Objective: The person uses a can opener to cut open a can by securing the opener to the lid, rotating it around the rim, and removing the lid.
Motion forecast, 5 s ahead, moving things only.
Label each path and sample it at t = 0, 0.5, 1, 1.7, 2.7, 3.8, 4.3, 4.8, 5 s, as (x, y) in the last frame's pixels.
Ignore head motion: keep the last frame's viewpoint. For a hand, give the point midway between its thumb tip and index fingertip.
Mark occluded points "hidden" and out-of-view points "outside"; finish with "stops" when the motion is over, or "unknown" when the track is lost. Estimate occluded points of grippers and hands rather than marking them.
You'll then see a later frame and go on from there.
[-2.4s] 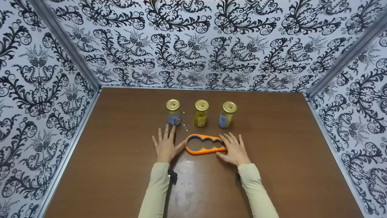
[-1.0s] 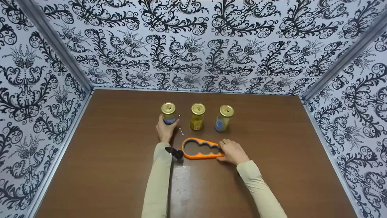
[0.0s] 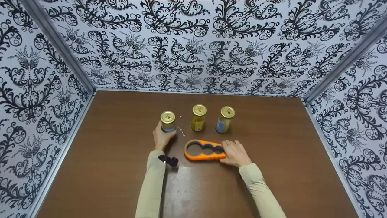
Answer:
orange jar opener: (204, 150) (209, 138) (209, 131) (202, 129) (196, 131) (199, 138) (200, 141) (205, 137) (211, 135)
glass jar with blue label: (169, 125) (171, 129) (178, 132) (188, 137) (198, 141) hidden hidden hidden (190, 146)
gold jar lid: (167, 117) (170, 121) (177, 125) (189, 128) (199, 131) (203, 136) (203, 140) (209, 136) (215, 134)
left hand: (172, 128) (175, 133) (181, 136) (191, 140) (200, 145) unknown
right hand: (222, 154) (227, 145) (228, 139) (221, 135) (214, 135) (219, 135) (217, 135) (224, 135) (230, 137)

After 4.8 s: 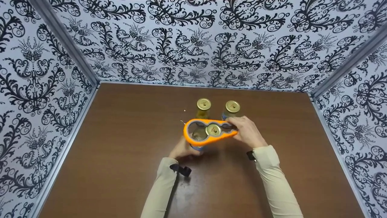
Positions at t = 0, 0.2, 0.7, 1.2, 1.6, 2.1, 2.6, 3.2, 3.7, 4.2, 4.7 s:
orange jar opener: (209, 131) (215, 130) (229, 128) (229, 134) (230, 136) (229, 136) (228, 138) (225, 138) (222, 137) (222, 134) (220, 134)
glass jar with blue label: hidden (194, 140) (184, 132) (180, 124) (177, 119) (177, 114) stops
gold jar lid: (213, 130) (219, 129) (231, 130) (231, 135) (232, 137) (231, 137) (230, 139) (227, 138) (224, 137) stops
right hand: (228, 130) (234, 132) (245, 137) (246, 144) (247, 146) (245, 146) (244, 148) (242, 147) (239, 144) stops

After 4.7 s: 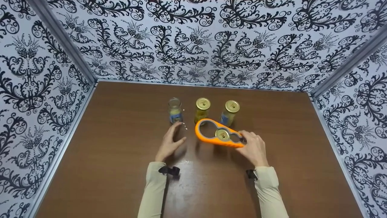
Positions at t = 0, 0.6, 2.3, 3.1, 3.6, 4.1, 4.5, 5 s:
orange jar opener: (220, 134) (217, 136) (209, 140) (208, 138) (213, 137) (217, 136) (220, 137) (220, 138)
gold jar lid: (222, 135) (220, 137) (212, 141) (208, 139) (206, 138) (192, 138) (186, 137) (176, 134)
left hand: (185, 132) (197, 135) unknown
right hand: (237, 142) (234, 143) (226, 143) (226, 143) (230, 142) (235, 143) (238, 145) (238, 147)

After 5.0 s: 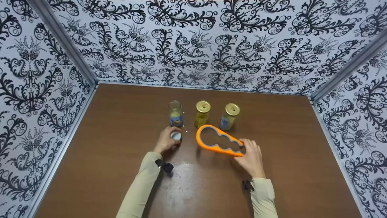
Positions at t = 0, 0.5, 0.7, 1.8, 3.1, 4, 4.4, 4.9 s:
orange jar opener: (220, 141) (220, 142) (221, 142) (226, 141) (231, 143) (236, 141) (239, 137) (229, 135)
glass jar with yellow contents: (202, 117) (202, 117) (202, 117) (202, 117) (202, 115) (205, 120) (205, 127) (205, 134)
gold jar lid: (203, 107) (203, 107) (203, 107) (203, 107) (203, 106) (206, 113) (206, 119) (207, 127)
left hand: (182, 139) (180, 140) (180, 140) (184, 136) (205, 118) (207, 124) (208, 131) (209, 137)
right hand: (238, 150) (238, 151) (238, 151) (244, 152) (248, 155) (252, 153) (255, 149) (247, 145)

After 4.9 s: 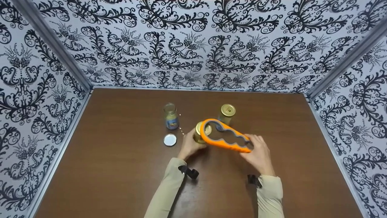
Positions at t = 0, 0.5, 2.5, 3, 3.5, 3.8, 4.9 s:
orange jar opener: (226, 136) (215, 134) (207, 139) (208, 143) (212, 136) (218, 131) (229, 142)
glass jar with yellow contents: (201, 136) (204, 141) hidden hidden hidden (203, 146) (198, 126)
gold jar lid: (203, 128) (206, 133) (210, 139) (210, 142) (214, 136) (220, 132) (229, 143)
right hand: (243, 146) (234, 141) (227, 141) (228, 141) (231, 140) (237, 140) (242, 156)

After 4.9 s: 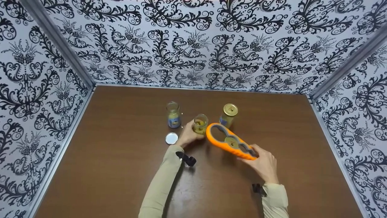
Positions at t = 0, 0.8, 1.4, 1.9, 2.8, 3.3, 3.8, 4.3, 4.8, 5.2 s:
orange jar opener: (231, 142) (231, 145) (231, 146) (229, 147) (228, 146) (223, 140) (218, 137) (211, 136) (209, 136) (223, 134)
glass jar with yellow contents: (200, 125) (201, 116) stops
gold jar lid: (232, 143) (232, 146) (232, 147) (230, 148) (229, 147) (224, 141) (220, 139) (213, 138) (210, 138) (203, 144)
left hand: (205, 132) (205, 122) (203, 119) (201, 119) (196, 129) (198, 140) (211, 137) (211, 134) (210, 135) (210, 140)
right hand: (244, 156) (245, 159) (244, 160) (243, 161) (242, 159) (240, 152) (236, 148) (229, 146) (227, 145) (240, 146)

